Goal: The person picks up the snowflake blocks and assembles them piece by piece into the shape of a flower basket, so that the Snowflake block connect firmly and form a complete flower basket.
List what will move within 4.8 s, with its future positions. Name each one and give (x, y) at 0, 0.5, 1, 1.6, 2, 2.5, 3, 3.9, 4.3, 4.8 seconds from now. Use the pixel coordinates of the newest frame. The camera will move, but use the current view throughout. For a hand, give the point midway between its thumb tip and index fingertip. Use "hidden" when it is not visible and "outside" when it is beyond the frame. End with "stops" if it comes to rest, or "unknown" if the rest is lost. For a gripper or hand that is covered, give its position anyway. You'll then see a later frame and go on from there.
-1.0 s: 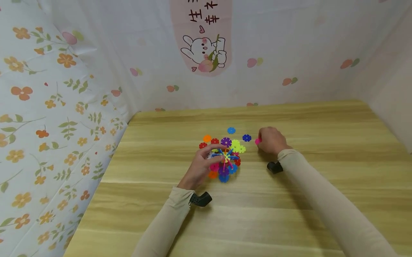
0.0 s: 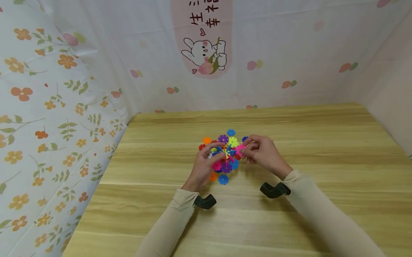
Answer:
multicolored snowflake block assembly: (225, 156) (225, 156) (220, 152) (219, 149) (220, 148) (221, 148) (222, 148) (228, 155) (214, 151) (217, 152)
pink snowflake block: (240, 150) (238, 150) (231, 146) (229, 141) (230, 139) (231, 139) (231, 140) (227, 140) (211, 136) (214, 138)
yellow snowflake block: (241, 151) (241, 151) (241, 151) (242, 151) (236, 148) (235, 148) (234, 148) (237, 144) (220, 139) (223, 140)
left hand: (226, 149) (227, 149) (218, 146) (216, 143) (217, 142) (219, 143) (222, 144) (230, 151) (215, 146) (218, 147)
right hand: (245, 150) (243, 149) (245, 151) (245, 151) (241, 147) (239, 147) (238, 149) (238, 141) (244, 144) (249, 142)

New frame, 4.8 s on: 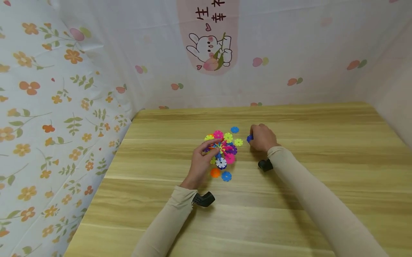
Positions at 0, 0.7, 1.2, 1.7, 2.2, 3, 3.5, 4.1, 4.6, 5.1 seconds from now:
multicolored snowflake block assembly: (221, 149) (223, 148) (224, 149) (221, 147) (218, 144) (218, 144) (222, 144) (223, 144) (225, 142) (228, 152)
yellow snowflake block: (228, 137) (232, 137) (233, 138) (229, 135) (223, 132) (223, 132) (228, 132) (230, 133) (230, 129) (223, 139)
dark blue snowflake block: (250, 138) (240, 145) (237, 148) (233, 144) (229, 139) (229, 138) (234, 139) (237, 140) (238, 136) (234, 139)
light blue snowflake block: (227, 176) (227, 176) (227, 176) (227, 176) (227, 176) (235, 160) (237, 149) (237, 149) (237, 146) (240, 146)
left hand: (222, 144) (226, 144) (227, 145) (221, 141) (216, 138) (217, 138) (223, 138) (227, 140) (227, 139) (231, 148)
right hand: (253, 139) (243, 144) (241, 149) (239, 148) (231, 176) (238, 163) (239, 150) (239, 150) (240, 146) (242, 145)

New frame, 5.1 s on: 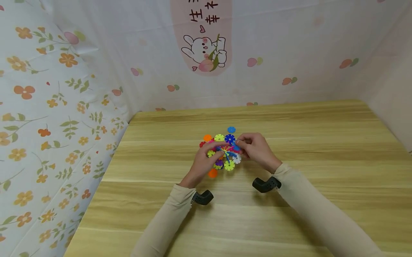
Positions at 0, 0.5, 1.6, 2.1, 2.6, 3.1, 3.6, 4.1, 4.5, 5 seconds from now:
multicolored snowflake block assembly: (225, 151) (214, 146) (212, 143) (215, 144) (219, 144) (220, 145) (221, 145) (216, 145) stops
yellow snowflake block: (220, 138) (206, 133) (203, 131) (205, 133) (211, 134) (212, 133) (213, 134) (207, 133) stops
dark blue snowflake block: (230, 138) (215, 132) (212, 129) (215, 130) (220, 132) (222, 132) (223, 133) (216, 131) stops
light blue snowflake block: (236, 146) (222, 136) (219, 132) (223, 134) (228, 136) (230, 137) (231, 138) (224, 134) stops
dark blue snowflake block: (219, 165) (219, 165) (230, 162) (232, 147) (233, 144) (232, 146) (231, 147) (227, 142) (228, 140) (228, 139)
left hand: (227, 148) (215, 141) (212, 138) (215, 139) (221, 141) (222, 141) (224, 142) (215, 139) stops
right hand: (238, 144) (235, 149) (230, 162) (236, 147) (237, 144) (236, 146) (235, 147) (247, 139) (242, 140) (242, 143)

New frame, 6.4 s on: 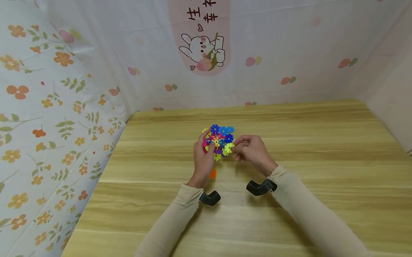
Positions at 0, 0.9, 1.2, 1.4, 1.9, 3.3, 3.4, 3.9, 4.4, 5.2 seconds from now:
multicolored snowflake block assembly: (217, 142) (218, 144) (219, 143) (218, 142) (218, 144) (227, 145) stops
pink snowflake block: hidden hidden hidden hidden (201, 142) (212, 141) (208, 139) (212, 142) (214, 146) (215, 145)
yellow snowflake block: (205, 131) (207, 134) (207, 133) (206, 132) (208, 135) (218, 136) (219, 134) (218, 134) (215, 136) (217, 137)
dark blue snowflake block: (215, 129) (216, 130) (216, 129) (215, 129) (216, 131) (227, 132) stops
light blue snowflake block: (223, 131) (225, 132) (225, 131) (224, 131) (225, 132) (236, 134) stops
dark blue snowflake block: (229, 138) (230, 140) (230, 139) (230, 139) (231, 140) (242, 140) stops
yellow snowflake block: (229, 148) (230, 150) (230, 149) (229, 148) (230, 149) (239, 154) (240, 153) (238, 152) (236, 154) (237, 156)
left hand: (214, 136) (217, 139) (218, 139) (217, 139) (219, 142) (216, 139) (212, 139) (215, 143) (216, 146) (217, 147)
right hand: (235, 148) (234, 149) (233, 148) (233, 149) (233, 150) (236, 133) (235, 132) (235, 132) (233, 135) (236, 138)

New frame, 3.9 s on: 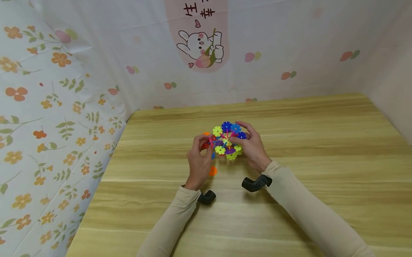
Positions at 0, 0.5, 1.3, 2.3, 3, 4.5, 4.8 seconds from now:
right hand: (235, 129) (233, 133) (236, 135) (232, 138) (232, 134) (234, 129) (233, 129)

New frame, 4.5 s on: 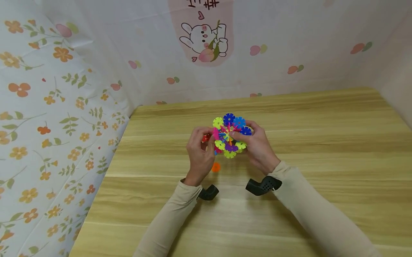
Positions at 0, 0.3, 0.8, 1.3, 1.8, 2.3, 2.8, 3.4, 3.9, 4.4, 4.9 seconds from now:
multicolored snowflake block assembly: (230, 136) (231, 135) (231, 135) (227, 141) (228, 146) (230, 150) (236, 150) (231, 144) stops
pink snowflake block: (216, 133) (216, 133) (215, 132) (214, 142) (215, 147) (217, 149) (223, 150) (218, 144) (217, 142) (217, 145) hidden
yellow snowflake block: (218, 123) (220, 121) (220, 121) (216, 131) (219, 134) (220, 138) (227, 139) (220, 134) (219, 132) (218, 138) (216, 138)
dark blue snowflake block: (229, 119) (231, 118) (231, 118) (225, 126) (228, 132) (229, 136) (236, 137) (228, 132) (227, 130) stops
light blue snowflake block: (239, 123) (241, 121) (241, 122) (234, 127) (236, 134) (238, 138) (244, 140) (237, 133) stops
dark blue snowflake block: (247, 131) (248, 131) (247, 131) (242, 135) (241, 146) (244, 146) (249, 149) (243, 140) stops
yellow snowflake block: (241, 146) (241, 144) (241, 144) (239, 150) (240, 155) (240, 160) (246, 159) (243, 150) stops
orange, purple and yellow block cluster: hidden hidden (231, 147) (230, 153) (230, 161) (231, 162) (240, 172) (240, 172) (237, 167) (242, 167) (246, 164)
left hand: (218, 133) (219, 132) (218, 132) (225, 137) (230, 145) (230, 147) (236, 148) (229, 141) (228, 141) (227, 140) (223, 135)
right hand: (238, 125) (238, 125) (236, 125) (238, 128) (239, 135) (239, 144) (247, 149) (247, 175) (239, 168) (245, 168) (244, 164)

